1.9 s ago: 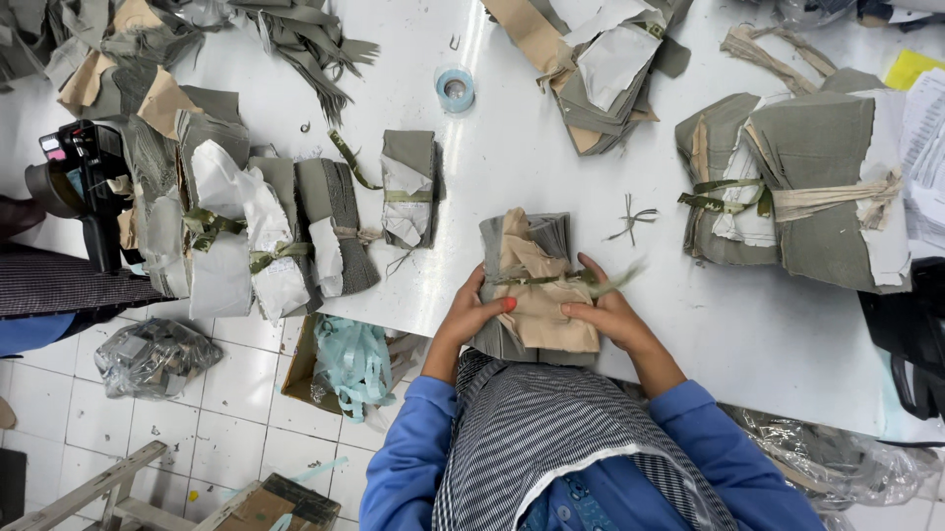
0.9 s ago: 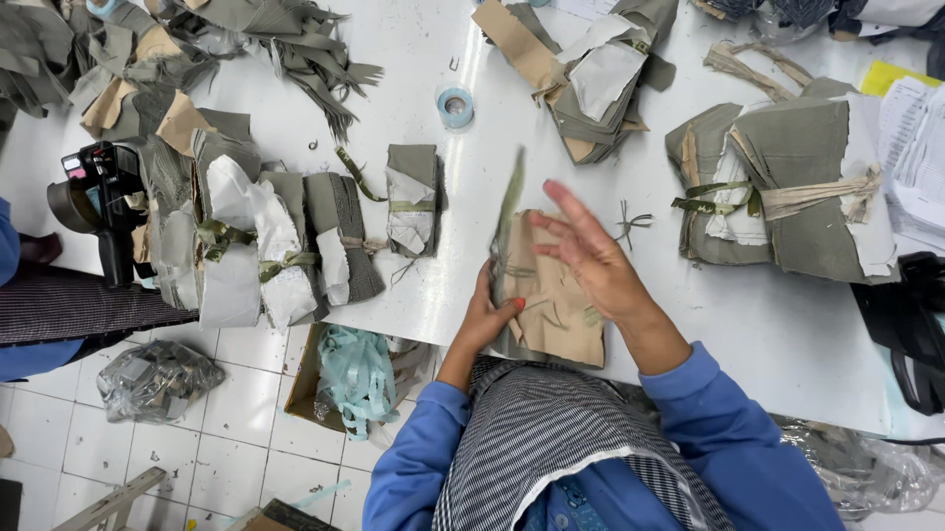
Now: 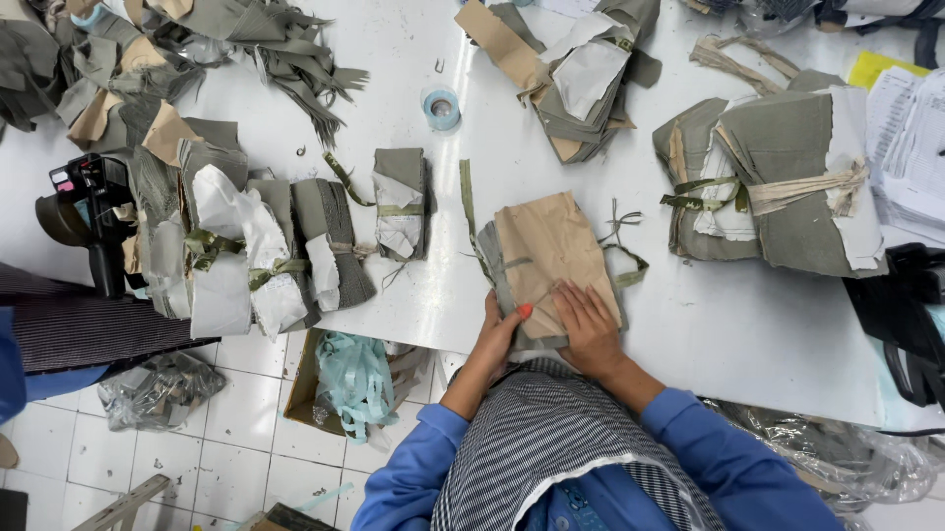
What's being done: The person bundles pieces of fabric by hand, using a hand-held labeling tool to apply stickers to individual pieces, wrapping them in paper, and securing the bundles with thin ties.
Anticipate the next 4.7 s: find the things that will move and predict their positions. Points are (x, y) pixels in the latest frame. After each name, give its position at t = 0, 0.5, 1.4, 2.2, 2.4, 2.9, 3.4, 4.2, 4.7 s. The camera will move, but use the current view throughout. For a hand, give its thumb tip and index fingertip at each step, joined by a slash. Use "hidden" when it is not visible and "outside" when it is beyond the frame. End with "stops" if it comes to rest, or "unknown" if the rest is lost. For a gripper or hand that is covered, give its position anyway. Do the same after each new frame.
grey fabric stack with tan paper backing: (552, 276) (566, 265) (558, 296) (488, 316) (457, 331) (447, 336) (482, 317) (486, 308) (502, 299)
grey fabric bundle with white and tan paper and cream string: hidden (495, 176) (495, 176) (495, 176) (495, 176) (495, 176) (504, 174) (644, 210) (650, 194)
thin wrinkled white paper: hidden hidden (571, 310) (501, 332) (466, 343) (452, 346) (485, 319) (493, 306) (504, 298)
left hand: (540, 309)/(500, 291) (563, 313)/(561, 286) (548, 308)/(512, 286) (467, 375)/(420, 341) (429, 387)/(384, 362) (416, 380)/(375, 360) (443, 341)/(409, 336) (454, 328)/(421, 318) (439, 298)/(418, 288)
right hand: (554, 335)/(555, 298) (599, 326)/(589, 280) (592, 308)/(606, 274) (511, 323)/(512, 265) (469, 335)/(471, 280) (444, 332)/(458, 281) (490, 242)/(533, 174) (701, 279)/(743, 193) (625, 249)/(614, 242)

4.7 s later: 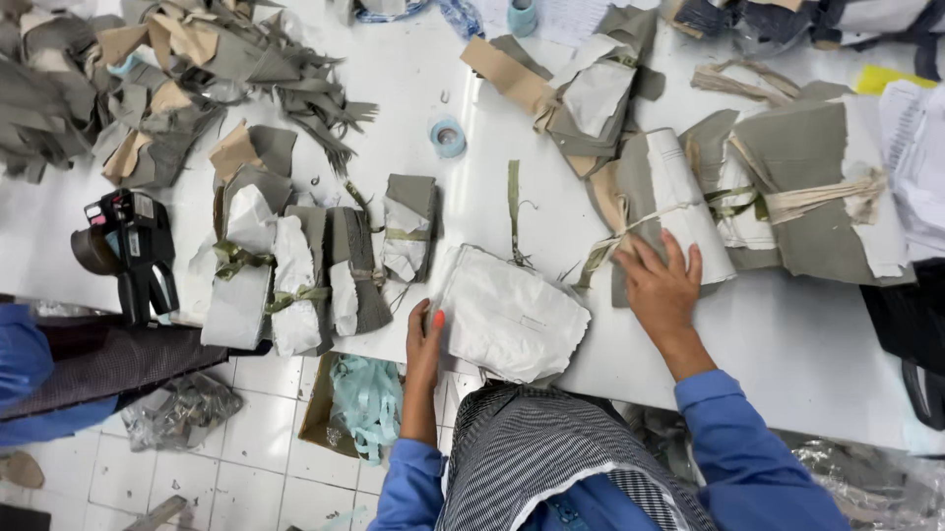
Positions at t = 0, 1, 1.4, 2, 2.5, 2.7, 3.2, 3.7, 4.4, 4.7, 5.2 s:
grey fabric stack with tan paper backing: (511, 316) (528, 309) (524, 310) (512, 293) (512, 293) (512, 293) (512, 293) (512, 293) (547, 312) (585, 316) (561, 326)
thin wrinkled white paper: (512, 316) (524, 310) (521, 308) (516, 369) (454, 363) (398, 405) hidden hidden hidden hidden hidden
white paper pattern sheet: hidden hidden hidden (496, 320) (535, 339) (535, 345) (548, 344) (528, 310) (535, 315) (631, 345) hidden
left hand: (448, 314)/(428, 304) (493, 295)/(461, 274) (479, 290)/(480, 269) (528, 395)/(520, 366) (432, 355)/(442, 352) (376, 386)/(390, 387) (297, 392)/(279, 404) (466, 301)/(436, 275) (516, 304)/(495, 284) (621, 352)/(590, 296) (598, 370)/(608, 319)
right hand: (632, 269)/(622, 262) (542, 348)/(552, 311) (559, 323)/(573, 290) (505, 384)/(505, 332) (489, 391)/(472, 361) (538, 347)/(537, 317) (562, 326)/(567, 308) (555, 305)/(562, 293) (561, 360)/(569, 324) (584, 362)/(587, 342) (631, 367)/(618, 325)

